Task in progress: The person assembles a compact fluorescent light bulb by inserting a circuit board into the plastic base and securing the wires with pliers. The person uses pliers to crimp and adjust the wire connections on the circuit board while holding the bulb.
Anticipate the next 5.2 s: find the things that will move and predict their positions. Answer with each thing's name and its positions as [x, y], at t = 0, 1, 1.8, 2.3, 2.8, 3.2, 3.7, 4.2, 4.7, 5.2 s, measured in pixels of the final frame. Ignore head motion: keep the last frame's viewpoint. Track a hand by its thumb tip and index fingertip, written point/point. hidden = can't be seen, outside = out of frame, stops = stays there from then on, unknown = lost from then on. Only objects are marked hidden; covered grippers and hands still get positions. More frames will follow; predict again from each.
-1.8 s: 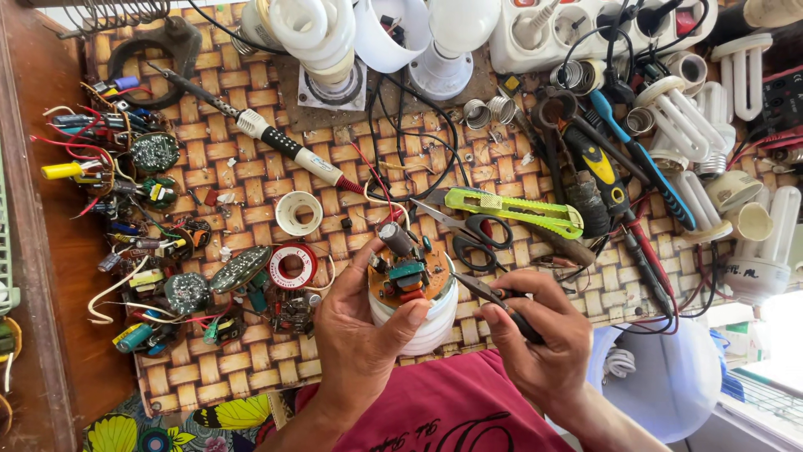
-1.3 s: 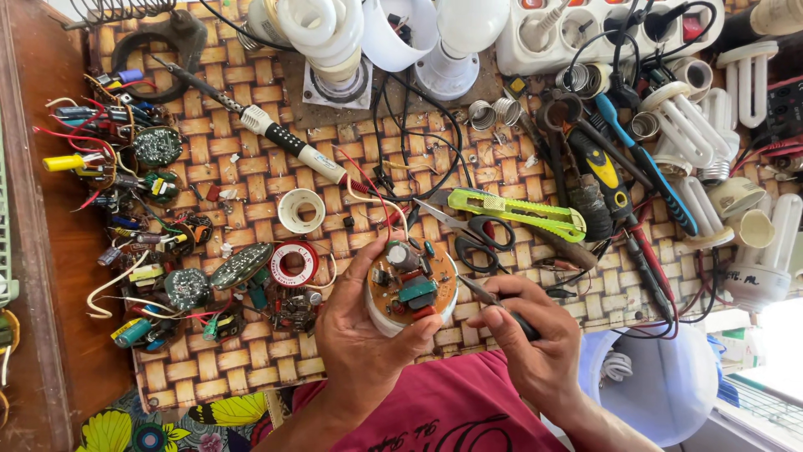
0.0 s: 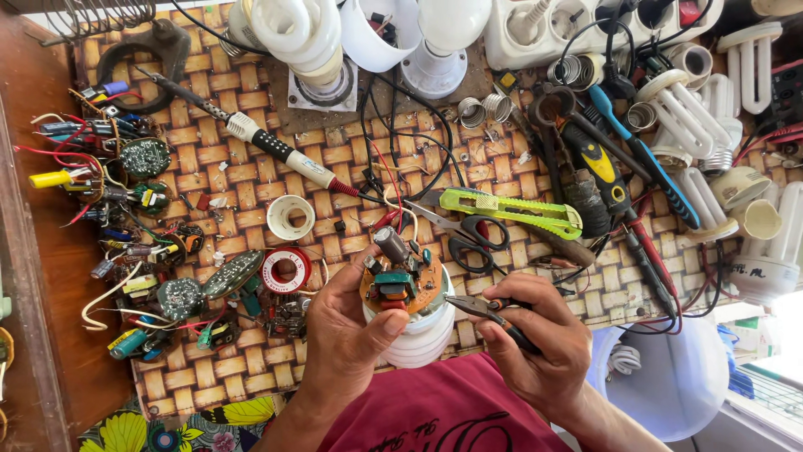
black-handled needle-nose pliers: [491, 310] [495, 303] [490, 283] [495, 272] stops
left hand: [402, 317]/[386, 244] [405, 310]/[397, 244] [416, 336]/[389, 250] [407, 338]/[391, 249] [394, 339]/[390, 247] [392, 341]/[385, 249] [404, 348]/[403, 253] [410, 356]/[413, 259] [407, 354]/[413, 259] [403, 361]/[408, 262]
right hand: [490, 326]/[489, 325] [492, 320]/[502, 321] [469, 303]/[491, 288] [415, 365]/[432, 261] [409, 369]/[434, 268] [411, 374]/[434, 267] [471, 322]/[461, 308] [463, 325]/[465, 319] [471, 328]/[472, 326] [471, 330]/[469, 326]

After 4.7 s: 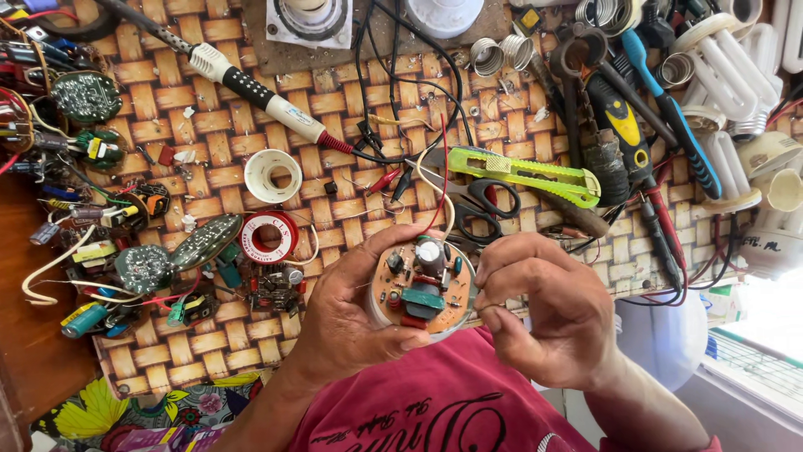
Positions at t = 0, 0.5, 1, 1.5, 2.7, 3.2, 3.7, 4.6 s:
white spiral CFL bulb with circuit board: [423, 289] [418, 293] [418, 293] [418, 292] [401, 290] [407, 292] stops
black-handled needle-nose pliers: [508, 246] [508, 246] [508, 246] [508, 246] [529, 287] [510, 295] [503, 296] [510, 292]
left hand: [414, 341]/[417, 230] [411, 350]/[413, 234] [407, 348]/[416, 235] [411, 343]/[414, 234] [382, 321]/[384, 219] [398, 334]/[395, 226] [395, 329]/[391, 225] [396, 326]/[388, 224]
right hand: [485, 310]/[484, 307] [486, 312]/[481, 308] [481, 324]/[477, 316] [483, 320]/[479, 318] [524, 308]/[552, 300] [518, 323]/[548, 297] [512, 317]/[561, 315] [521, 316]/[561, 304]

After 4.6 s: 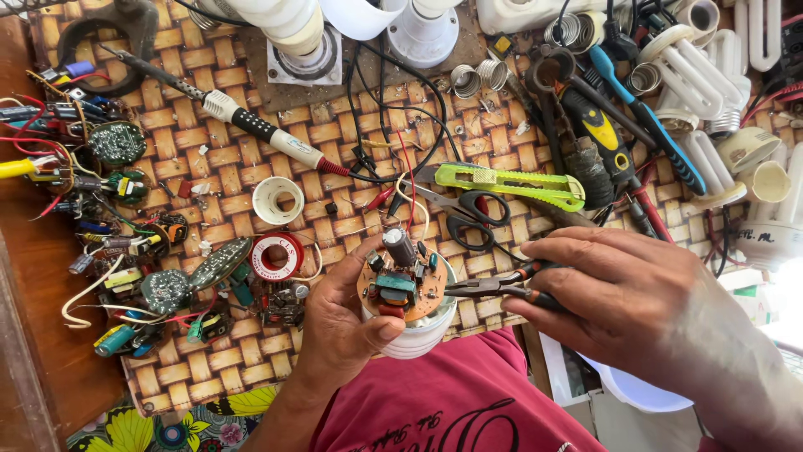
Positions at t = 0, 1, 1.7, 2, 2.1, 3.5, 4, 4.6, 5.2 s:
white spiral CFL bulb with circuit board: [406, 296] [405, 291] [401, 290] [402, 291] [402, 290] [401, 299] [397, 295] [400, 312] [407, 323]
black-handled needle-nose pliers: [497, 288] [495, 280] [484, 264] [481, 256] [479, 255] [512, 262] [490, 258] [505, 251] [505, 251]
left hand: [395, 327]/[387, 236] [392, 309]/[393, 231] [374, 280]/[398, 243] [370, 263]/[390, 261] [371, 261]/[399, 258] [381, 295]/[398, 252] [414, 341]/[376, 243] [421, 378]/[386, 260] [424, 386]/[397, 268]
right hand: [510, 310]/[547, 296] [499, 296]/[563, 298] [488, 278]/[553, 277] [486, 271]/[551, 272] [485, 270]/[550, 271] [513, 282]/[553, 283] [480, 296]/[496, 256] [431, 375]/[425, 262] [438, 374]/[436, 273]

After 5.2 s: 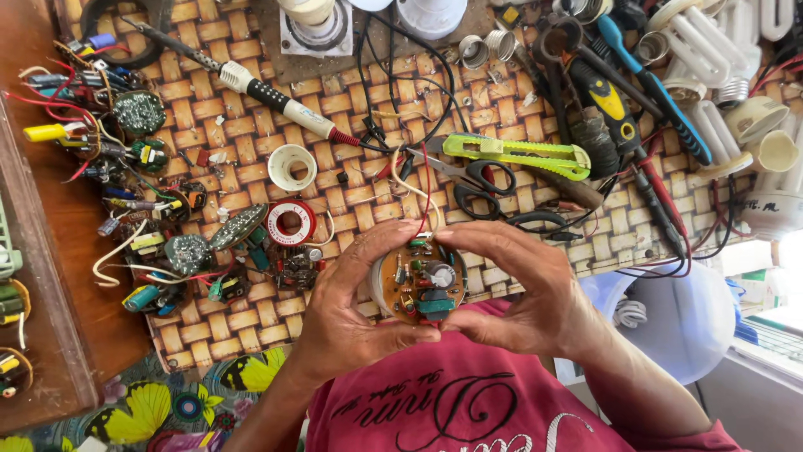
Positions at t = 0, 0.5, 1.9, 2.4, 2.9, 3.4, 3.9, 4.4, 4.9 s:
white spiral CFL bulb with circuit board: [419, 285] [410, 286] [398, 273] [399, 279] [400, 282] [401, 286] [394, 282] [396, 277] [400, 284]
left hand: [435, 343]/[409, 234] [427, 356]/[395, 243] [407, 340]/[389, 230] [411, 346]/[390, 235] [413, 350]/[393, 239] [417, 351]/[397, 241] [407, 353]/[393, 236] [411, 350]/[390, 235] [422, 350]/[394, 243]
right hand: [449, 332]/[447, 239] [440, 332]/[438, 243] [433, 329]/[411, 233] [433, 331]/[407, 241] [433, 334]/[407, 245] [435, 335]/[412, 245] [428, 335]/[406, 243] [436, 324]/[403, 236] [436, 335]/[421, 240]

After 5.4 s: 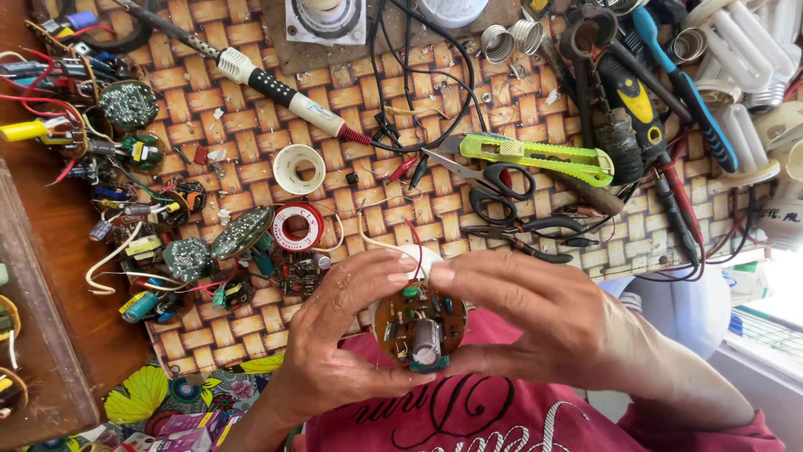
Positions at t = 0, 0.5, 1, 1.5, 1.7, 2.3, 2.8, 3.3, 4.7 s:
white spiral CFL bulb with circuit board: [419, 316] [419, 314] [421, 311] [428, 309] [429, 308] [427, 301] [429, 300] [426, 299] [407, 290]
left hand: [437, 375]/[402, 282] [434, 375]/[400, 279] [439, 373]/[388, 281] [440, 375]/[409, 300] [443, 373]/[413, 296] [446, 362]/[403, 261] [452, 368]/[409, 263] [458, 362]/[419, 257] [446, 331]/[385, 245]
right hand: [450, 374]/[443, 277] [457, 367]/[451, 275] [461, 368]/[453, 277] [461, 363]/[455, 271] [463, 361]/[457, 273] [464, 355]/[460, 263] [465, 355]/[463, 264] [471, 343]/[468, 263] [507, 257]/[529, 233]

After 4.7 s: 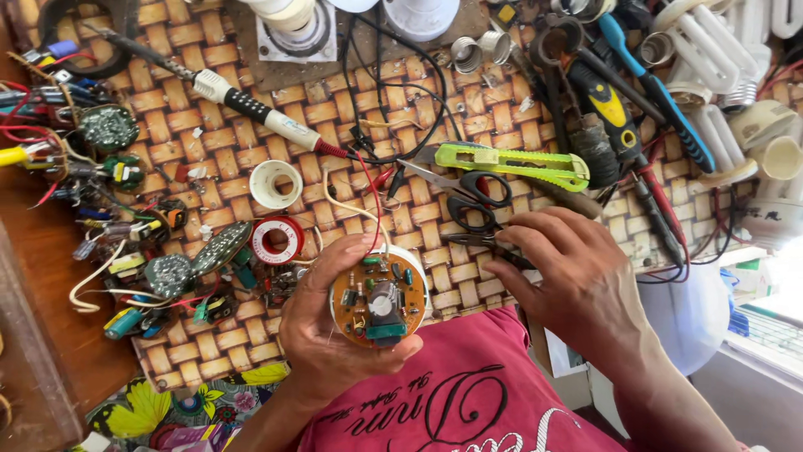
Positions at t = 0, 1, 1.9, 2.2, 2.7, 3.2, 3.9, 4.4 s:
white spiral CFL bulb with circuit board: [379, 298] [373, 312] [371, 314] [367, 313] [363, 312] [365, 316] [359, 328] [363, 319]
black-handled needle-nose pliers: [493, 242] [478, 296] [466, 303] [471, 305] [472, 307] [462, 317] [452, 320] [459, 318]
left hand: [419, 338]/[356, 255] [422, 351]/[354, 262] [419, 353]/[355, 259] [412, 353]/[351, 262] [413, 349]/[349, 262] [417, 345]/[361, 262] [409, 365]/[362, 274] [410, 355]/[347, 271]
right hand: [483, 262]/[504, 238] [485, 311]/[516, 290] [477, 317]/[517, 302] [481, 318]/[520, 305] [486, 322]/[534, 308] [485, 334]/[533, 315] [468, 336]/[521, 320] [473, 332]/[516, 331]

